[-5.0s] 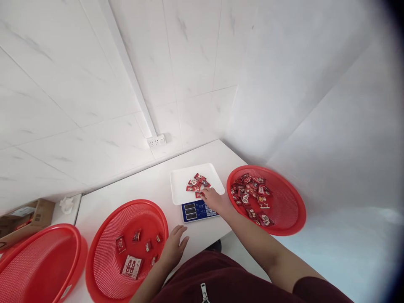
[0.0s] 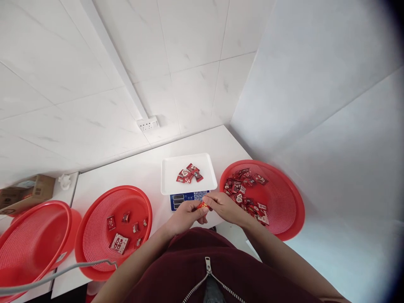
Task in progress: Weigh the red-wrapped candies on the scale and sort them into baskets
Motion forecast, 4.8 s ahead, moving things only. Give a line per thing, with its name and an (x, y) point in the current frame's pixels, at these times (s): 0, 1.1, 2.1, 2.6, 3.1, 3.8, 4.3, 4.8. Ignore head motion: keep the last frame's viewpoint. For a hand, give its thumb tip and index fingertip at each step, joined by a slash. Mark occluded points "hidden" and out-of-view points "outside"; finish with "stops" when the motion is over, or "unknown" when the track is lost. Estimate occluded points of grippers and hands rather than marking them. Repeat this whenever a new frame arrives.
red plastic mesh basket: (114, 232) (111, 233) (106, 211) (87, 225) (45, 256) stops
red plastic mesh basket: (33, 245) (33, 245) (33, 245) (33, 245) (86, 208) (121, 184) (123, 186) (128, 192)
orange-red wrapped candy: (203, 205) (193, 183) stops
dark red wrapped candy: (198, 177) (198, 177) (198, 177) (198, 177) (198, 177) (198, 177) (198, 177) (192, 182)
left hand: (208, 206)/(208, 216) (154, 213)/(149, 197) (85, 214)/(66, 212) unknown
right hand: (202, 196)/(209, 208) (198, 214)/(196, 210) (194, 218)/(191, 212) (190, 219)/(188, 212) (192, 220)/(189, 213) (194, 220)/(191, 214) (197, 195)/(195, 191) (192, 186)/(193, 172)

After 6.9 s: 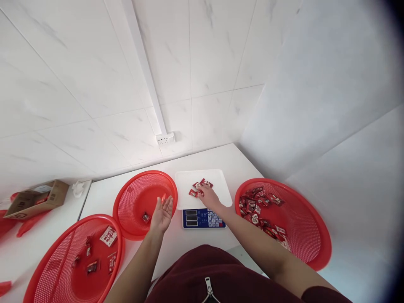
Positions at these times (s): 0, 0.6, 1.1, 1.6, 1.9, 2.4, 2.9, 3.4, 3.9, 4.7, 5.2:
orange-red wrapped candy: (164, 199) (142, 200) stops
red and white wrapped candy: (196, 185) (192, 189) (157, 203) (156, 195) stops
red and white wrapped candy: hidden hidden (202, 198) (165, 206) (156, 216) (156, 216) (156, 216) hidden hidden hidden hidden
red wrapped candy: (206, 183) (206, 183) (206, 183) (206, 183) (206, 183) (210, 184) (190, 186) hidden hidden hidden hidden
handful of red wrapped candies: hidden hidden hidden hidden hidden hidden hidden hidden (262, 220) (271, 212) (219, 204)
left hand: (163, 199)/(168, 198) (185, 203)/(187, 203) (166, 199)/(173, 197) (190, 217)/(191, 212) (184, 219)/(184, 213) (176, 226)/(175, 213) (172, 224)/(173, 211) (164, 218)/(164, 209) (168, 214)/(165, 204) (193, 208)/(190, 196) (215, 201)/(218, 201)
right hand: (199, 196)/(196, 191) (196, 197)/(194, 193) (207, 198)/(201, 194) (180, 195)/(175, 190) (196, 198)/(191, 197) (193, 186)/(191, 179) (189, 191)/(187, 184) (247, 198)/(250, 191) (257, 220)/(261, 210) (271, 210)/(275, 206) (217, 202)/(217, 191)

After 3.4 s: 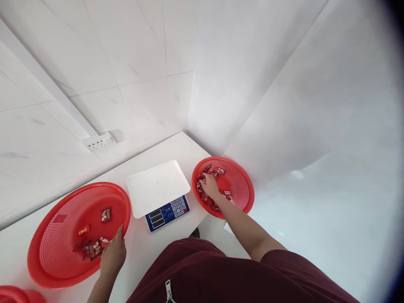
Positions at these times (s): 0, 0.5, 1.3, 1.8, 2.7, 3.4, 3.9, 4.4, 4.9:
handful of red wrapped candies: hidden (214, 193) (217, 186) (176, 198) (169, 192) (163, 190) stops
red and white wrapped candy: hidden hidden hidden hidden (141, 210) (145, 210) (164, 205) (166, 193) (166, 193)
dark red wrapped candy: hidden hidden hidden hidden (147, 227) (150, 228) (154, 230) (150, 220) (153, 198)
left hand: (123, 239)/(122, 228) (127, 232)/(121, 222) (153, 213)/(147, 202) (172, 197)/(176, 195) (140, 219)/(142, 219) (144, 220)/(146, 220) (155, 224)/(153, 218) (153, 219)/(149, 215) (152, 213)/(150, 212)
right hand: (201, 181)/(202, 173) (212, 195)/(213, 185) (218, 183)/(221, 179) (174, 197)/(173, 186) (165, 190)/(166, 185) (164, 188)/(165, 178) (168, 203)/(169, 201) (178, 209)/(177, 206) (190, 201)/(188, 199)

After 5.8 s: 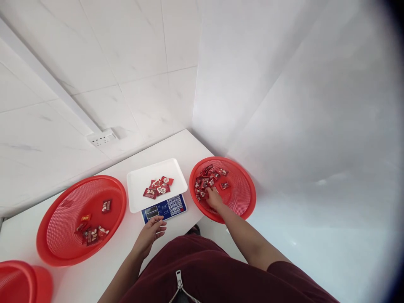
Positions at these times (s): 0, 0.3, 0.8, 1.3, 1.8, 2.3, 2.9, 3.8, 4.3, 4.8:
small bunch of red wrapped candies: (207, 193) (219, 193) (199, 211) (208, 210) (205, 210) (182, 227) (168, 250) (156, 261) (150, 265) (161, 238)
small red wrapped candy: hidden hidden (190, 210) (156, 190) (140, 179) stops
left hand: (163, 219)/(163, 218) (168, 219)/(167, 218) (201, 214)/(199, 205) (167, 185)/(171, 188) (186, 205)/(185, 204) (186, 234)/(185, 225) (167, 258)/(170, 254) (155, 271)/(162, 269) (147, 278)/(154, 278) (146, 216)/(147, 205)
right hand: (205, 199)/(204, 191) (215, 193)/(216, 190) (198, 217)/(194, 209) (206, 216)/(200, 204) (203, 213)/(199, 200) (180, 227)/(180, 219) (165, 243)/(168, 244) (154, 255)/(159, 257) (144, 268)/(151, 269) (158, 236)/(163, 238)

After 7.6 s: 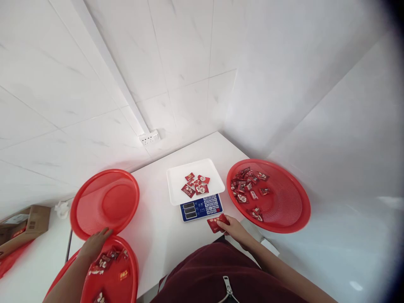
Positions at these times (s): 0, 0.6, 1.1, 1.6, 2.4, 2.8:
red plastic mesh basket: (105, 204) (132, 209) stops
dark red wrapped candy: (188, 190) (188, 190) (188, 189) (164, 191) (149, 216) hidden
small bunch of red wrapped candies: (217, 223) (212, 220) (217, 215) (231, 194) (234, 200) (234, 200)
left hand: (97, 240)/(111, 229) (96, 231)/(109, 213) (194, 194)/(188, 187) (166, 190)/(164, 186) (185, 183)/(189, 182) (158, 191)/(157, 184)
right hand: (215, 222)/(217, 223) (211, 219)/(212, 220) (215, 213)/(215, 214) (231, 193)/(232, 194) (234, 200)/(236, 198) (234, 200)/(236, 201)

